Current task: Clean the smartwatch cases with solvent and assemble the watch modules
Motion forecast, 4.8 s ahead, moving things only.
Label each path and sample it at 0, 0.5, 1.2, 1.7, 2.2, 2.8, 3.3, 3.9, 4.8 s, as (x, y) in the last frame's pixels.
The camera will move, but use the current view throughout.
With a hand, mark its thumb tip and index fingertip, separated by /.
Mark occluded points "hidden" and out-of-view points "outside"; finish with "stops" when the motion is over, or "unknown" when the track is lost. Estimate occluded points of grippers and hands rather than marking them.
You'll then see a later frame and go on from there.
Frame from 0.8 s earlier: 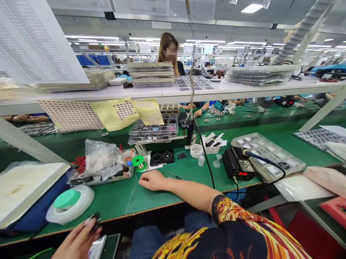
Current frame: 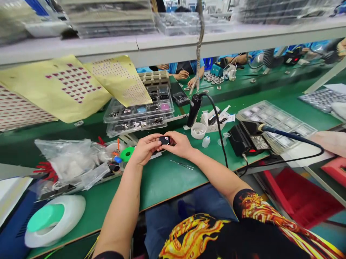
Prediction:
left hand: (162, 142)/(163, 136) (161, 144)/(160, 138) (161, 145)/(161, 138) (158, 143)/(160, 137) (159, 141)/(159, 137) (162, 144)/(160, 137) (168, 149)/(163, 135) (168, 148)/(161, 134) (166, 146)/(161, 134)
right hand: (162, 146)/(163, 138) (162, 147)/(160, 139) (163, 146)/(161, 140) (163, 146)/(161, 139) (164, 145)/(161, 136) (167, 143)/(162, 133) (170, 143)/(165, 135) (166, 139)/(166, 136) (162, 143)/(163, 137)

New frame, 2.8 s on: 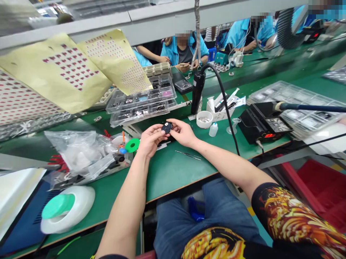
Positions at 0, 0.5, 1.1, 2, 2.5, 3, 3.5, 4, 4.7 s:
left hand: (166, 133)/(164, 127) (173, 137)/(168, 124) stops
right hand: (172, 132)/(166, 122) (175, 133)/(169, 125) (171, 128)/(170, 125) (167, 132)/(168, 126) (167, 131)/(171, 129) (168, 133)/(168, 129) (170, 131)/(169, 129) (168, 125)/(171, 130) (170, 136)/(169, 129)

